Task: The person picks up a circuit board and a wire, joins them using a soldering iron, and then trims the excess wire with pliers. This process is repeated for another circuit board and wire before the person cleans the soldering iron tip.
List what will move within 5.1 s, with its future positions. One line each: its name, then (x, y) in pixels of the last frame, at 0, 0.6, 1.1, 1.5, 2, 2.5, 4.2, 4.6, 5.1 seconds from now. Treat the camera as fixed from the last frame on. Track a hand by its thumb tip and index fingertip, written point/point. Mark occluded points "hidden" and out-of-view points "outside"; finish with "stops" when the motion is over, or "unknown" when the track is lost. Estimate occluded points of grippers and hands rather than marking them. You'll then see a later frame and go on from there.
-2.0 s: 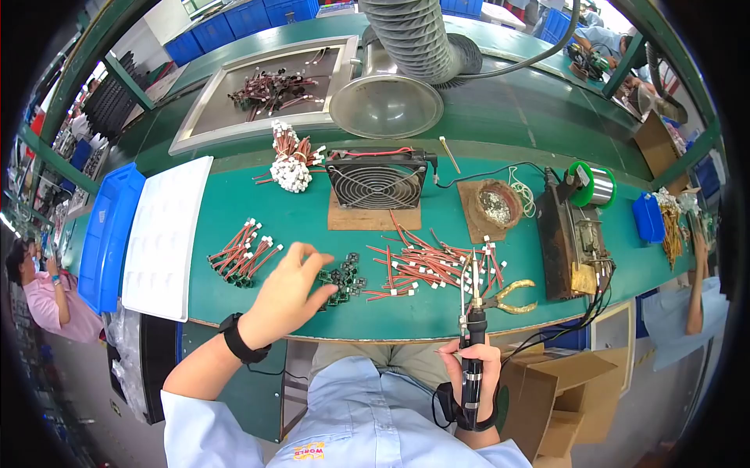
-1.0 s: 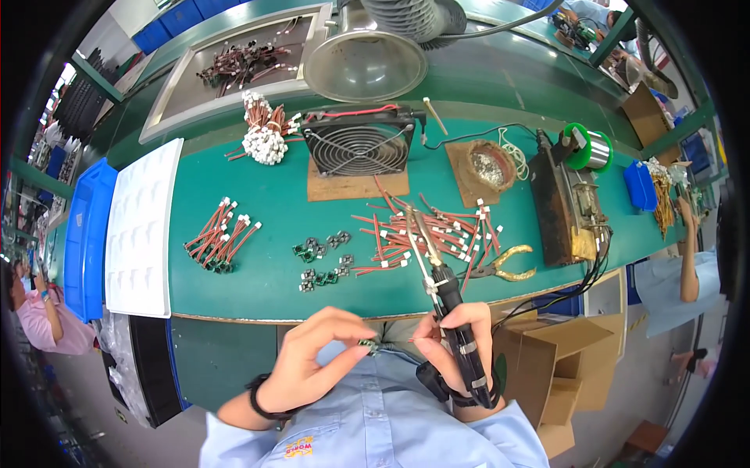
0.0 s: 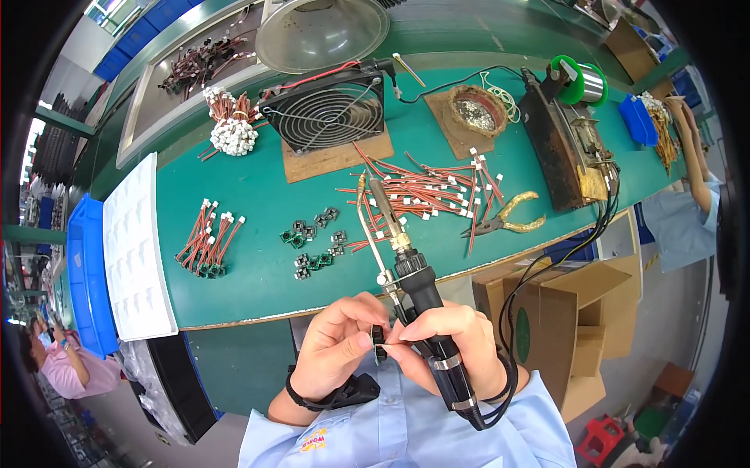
black soldering iron with solder feed tube: (418, 281) (421, 281) (420, 280) (421, 279) (421, 277) (421, 276) (431, 270) (432, 275) (489, 242)
small green circuit board: (377, 342) (381, 340) (382, 339) (386, 339) (387, 339) (388, 339) (398, 328) (397, 336) (390, 322)
red and black wire with white connector: (400, 343) (402, 343) (404, 341) (409, 340) (410, 339) (411, 339) (422, 327) (421, 333) (428, 308)
left hand: (366, 339)/(377, 321) (369, 339)/(379, 319) (372, 338)/(378, 321) (375, 339)/(381, 323) (378, 341)/(382, 323) (378, 341)/(382, 323) (388, 335)/(393, 322) (386, 341)/(394, 324) (378, 315)/(371, 316)

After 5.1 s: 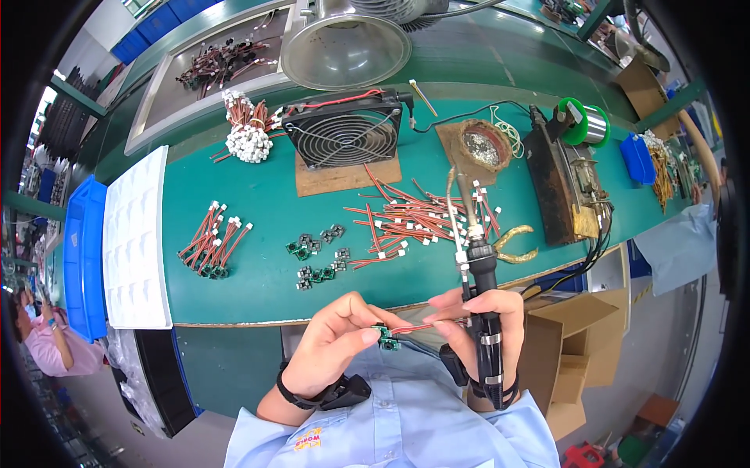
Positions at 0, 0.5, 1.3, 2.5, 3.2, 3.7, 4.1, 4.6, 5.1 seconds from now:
black soldering iron with solder feed tube: (483, 270) (461, 320) (439, 344) (438, 351) (523, 268) (528, 249) (437, 354) stops
small green circuit board: (386, 337) (374, 289) (374, 287) (373, 289) (363, 301) (363, 303) (363, 293) stops
red and black wire with white connector: (422, 326) (404, 264) (405, 260) (402, 257) (408, 274) (406, 273) (401, 259) stops
left hand: (375, 329)/(368, 330) (367, 289)/(361, 289) (369, 288)/(362, 287) (371, 294)/(362, 288) (348, 298)/(343, 294) (351, 298)/(347, 295) (356, 292)/(349, 289) (359, 293)/(351, 290) unknown
right hand: (430, 334)/(467, 299) (448, 376)/(485, 325) (428, 379)/(441, 352) (425, 384)/(440, 357) (500, 294)/(531, 259) (504, 257)/(529, 225) (425, 389)/(438, 365) stops

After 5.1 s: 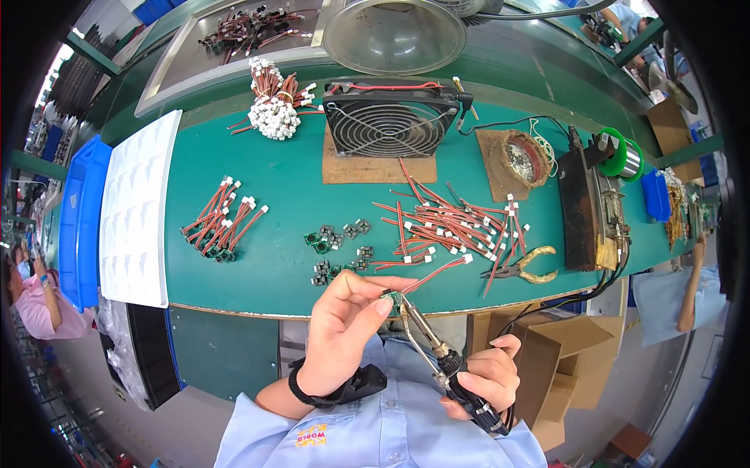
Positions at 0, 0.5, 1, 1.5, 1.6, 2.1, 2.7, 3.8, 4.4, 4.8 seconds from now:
black soldering iron with solder feed tube: (450, 364) (450, 367) (545, 237) (473, 369) (456, 370) (455, 367) (455, 369) (469, 370) (449, 371) (479, 361)
small green circuit board: (391, 301) (389, 302) (385, 329) (389, 308) stops
red and black wire with white connector: (432, 269) (428, 268) (438, 311) (429, 278) stops
right hand: (432, 396)/(452, 378) (437, 408)/(458, 378) (531, 242)/(554, 218) (462, 403)/(486, 375) (444, 406)/(461, 381) (441, 402)/(458, 379) (443, 405)/(459, 381) (457, 410)/(481, 380) (438, 417)/(459, 378) (465, 396)/(493, 363)

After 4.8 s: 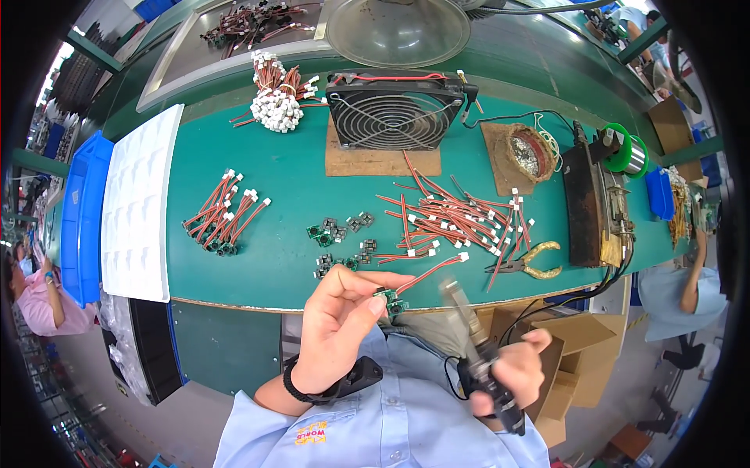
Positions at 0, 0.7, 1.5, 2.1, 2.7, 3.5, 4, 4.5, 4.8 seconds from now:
black soldering iron with solder feed tube: (483, 357) (546, 249) (479, 232) (444, 305) (486, 284) (438, 297) (433, 296) stops
small green circuit board: (390, 302) (382, 325) (343, 349) (406, 351) (403, 329) (378, 341) stops
red and black wire with white connector: (430, 270) (428, 310) (381, 340) (410, 328) (441, 313) (410, 328) (404, 331) stops
red and black wire with white connector: hidden hidden hidden hidden (435, 335) (414, 365) stops
left hand: (380, 299)/(374, 295) (369, 318)/(366, 315) (338, 350)/(336, 340) (395, 356)/(401, 344) (390, 330)/(395, 314) (366, 327)/(383, 325) stops
right hand: (468, 392)/(497, 359) (516, 258)/(534, 238) (427, 254)/(449, 244) (430, 350)/(429, 341) (439, 337)/(480, 315) (395, 365)/(434, 338) (389, 369)/(429, 339) stops

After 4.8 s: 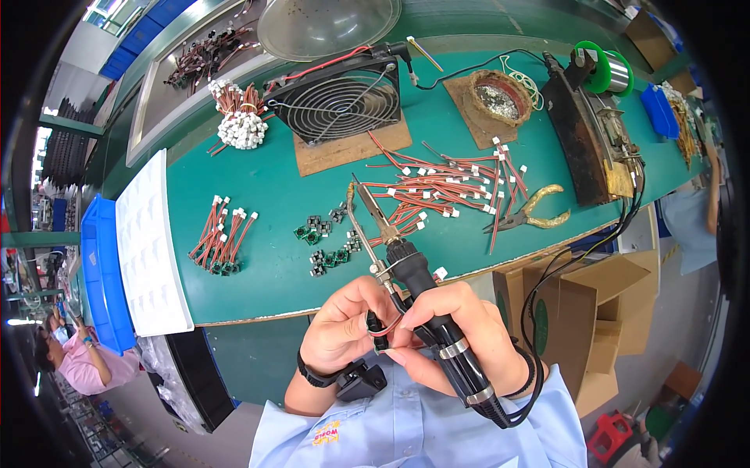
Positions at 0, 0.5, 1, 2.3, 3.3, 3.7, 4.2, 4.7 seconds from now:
black soldering iron with solder feed tube: (410, 270) (410, 269) (410, 266) (451, 236) (463, 326) stops
small green circuit board: (377, 331) (378, 331) (380, 329) (393, 316) (366, 258) (365, 260) (365, 263) (366, 266)
red and black wire with white connector: (400, 315) (399, 314) (400, 313) (418, 292) (371, 232) stops
red and black wire with white connector: (410, 347) (411, 344) (411, 340) (433, 316) (405, 228) (400, 229) stops
left hand: (358, 319)/(374, 310) (360, 318)/(374, 311) (364, 317)/(376, 313) (384, 323)/(392, 306) (364, 261)/(364, 259) (364, 265)/(360, 262) (363, 268)/(360, 267) (363, 271)/(362, 268)
right hand: (389, 351)/(409, 316) (394, 350)/(407, 313) (401, 346)/(411, 309) (409, 328)/(434, 276) (454, 365)/(471, 337) stops

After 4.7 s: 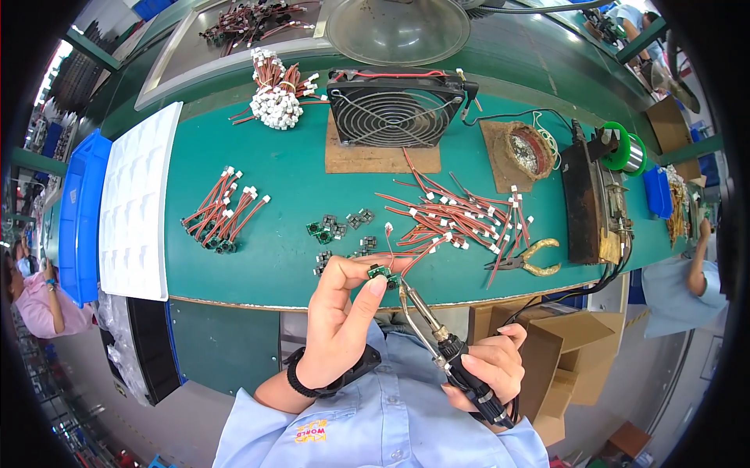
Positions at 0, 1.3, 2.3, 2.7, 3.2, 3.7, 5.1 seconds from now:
black soldering iron with solder feed tube: (451, 350) (451, 356) (549, 237) (505, 356) (471, 375) (471, 374) (461, 304)
small green circuit board: (383, 277) (383, 281) (379, 320) (377, 311) (385, 314) (386, 313) (410, 341)
red and black wire with white connector: (390, 248) (389, 245) (415, 292) (393, 293) (397, 294) (398, 294) hidden
red and black wire with white connector: (423, 253) (424, 253) (447, 322) (419, 314) (423, 316) (423, 313) (430, 355)
left hand: (380, 282)/(378, 279) (381, 289)/(377, 282) (365, 317)/(375, 314) (369, 310)/(369, 309) (378, 316)/(379, 311) (378, 315)/(372, 312) (401, 346)/(399, 337)
right hand: (437, 385)/(457, 360) (435, 392)/(459, 365) (528, 242)/(551, 216) (504, 398)/(523, 347) (472, 419)/(485, 378) (473, 418)/(487, 376) (428, 362)/(438, 345)

